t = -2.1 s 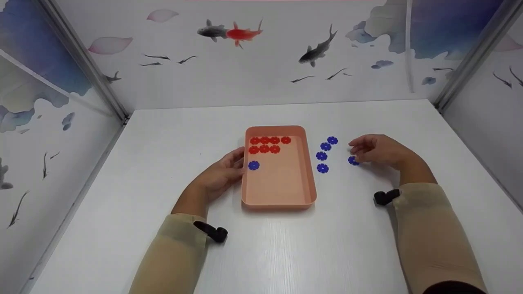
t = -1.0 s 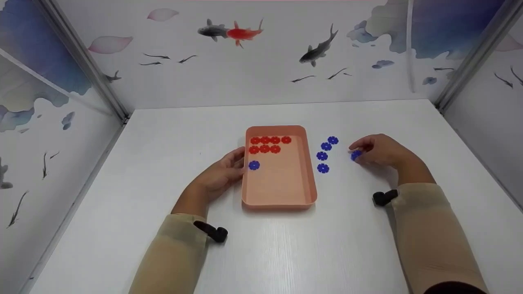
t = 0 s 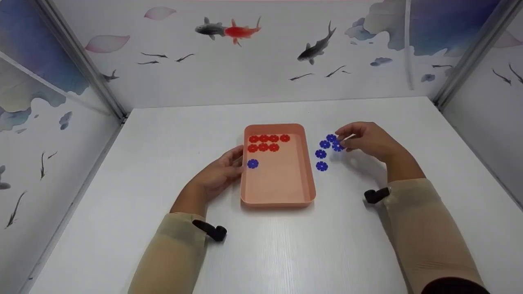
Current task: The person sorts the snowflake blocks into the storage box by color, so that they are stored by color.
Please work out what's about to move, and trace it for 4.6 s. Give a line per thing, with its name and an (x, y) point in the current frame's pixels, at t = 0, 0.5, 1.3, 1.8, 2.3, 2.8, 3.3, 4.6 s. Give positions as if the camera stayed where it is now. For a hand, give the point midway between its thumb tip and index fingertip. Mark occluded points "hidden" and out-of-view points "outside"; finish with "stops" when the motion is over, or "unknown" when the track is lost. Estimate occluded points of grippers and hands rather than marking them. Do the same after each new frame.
blue snowflake block: (337, 146) (308, 143) (260, 139) (261, 156) (264, 162) stops
right hand: (341, 141) (311, 136) (263, 131) (264, 148) (265, 153) (265, 139) (292, 133) (337, 135)

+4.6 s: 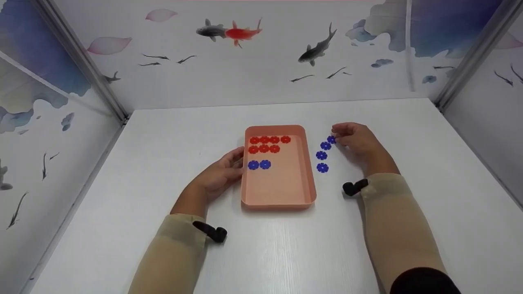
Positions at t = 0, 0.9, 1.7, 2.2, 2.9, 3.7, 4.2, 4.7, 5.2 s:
blue snowflake block: (332, 140) (336, 138) (328, 129) (313, 125) (276, 144) (277, 162) stops
right hand: (338, 136) (338, 140) (333, 124) (319, 120) (279, 138) (278, 155) (277, 155) (275, 142) (295, 139)

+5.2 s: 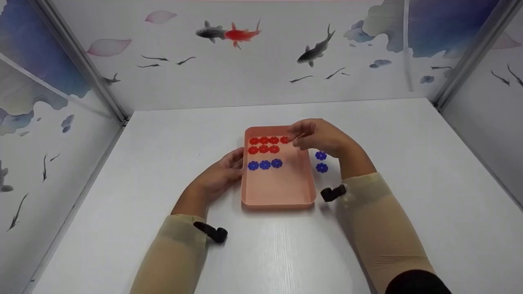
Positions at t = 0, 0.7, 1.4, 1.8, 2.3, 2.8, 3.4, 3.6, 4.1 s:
blue snowflake block: (325, 146) (325, 146) (325, 146) (324, 146) (328, 143) (326, 137) (307, 138) (299, 143) (285, 151)
right hand: (294, 139) (322, 134) (329, 143) (330, 145) (329, 146) (330, 134) (310, 132) (302, 136) (287, 146)

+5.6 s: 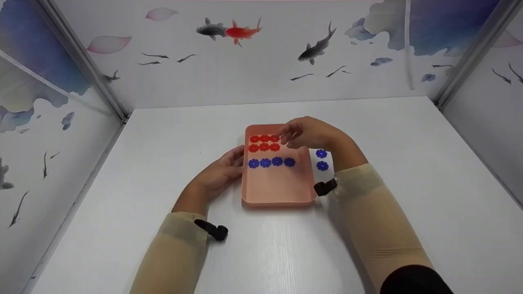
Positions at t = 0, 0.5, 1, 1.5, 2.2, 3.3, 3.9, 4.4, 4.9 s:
blue snowflake block: (321, 154) (321, 154) (321, 154) (321, 153) (324, 151) (315, 140) (274, 141) (252, 146) (254, 168)
right hand: (288, 143) (317, 142) (323, 145) (323, 152) (325, 154) (316, 134) (275, 135) (253, 141) (255, 158)

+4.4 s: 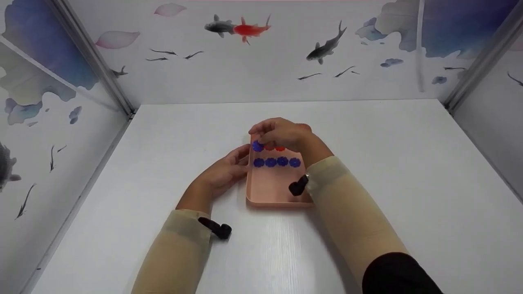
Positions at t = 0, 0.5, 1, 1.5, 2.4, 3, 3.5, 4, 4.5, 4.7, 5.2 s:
blue snowflake block: (257, 145) (259, 167) (258, 172) stops
right hand: (259, 140) (261, 158) (262, 162) (259, 152) (304, 143) (327, 147) (330, 163) (330, 166) (330, 164) (331, 163) (331, 155)

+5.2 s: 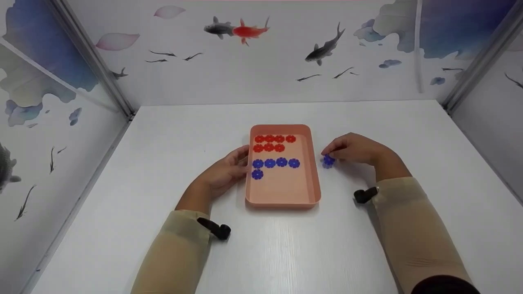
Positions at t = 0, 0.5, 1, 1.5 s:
blue snowflake block: (328, 161) (313, 154) (289, 151) (267, 153)
right hand: (330, 156) (314, 147) (291, 143) (268, 147)

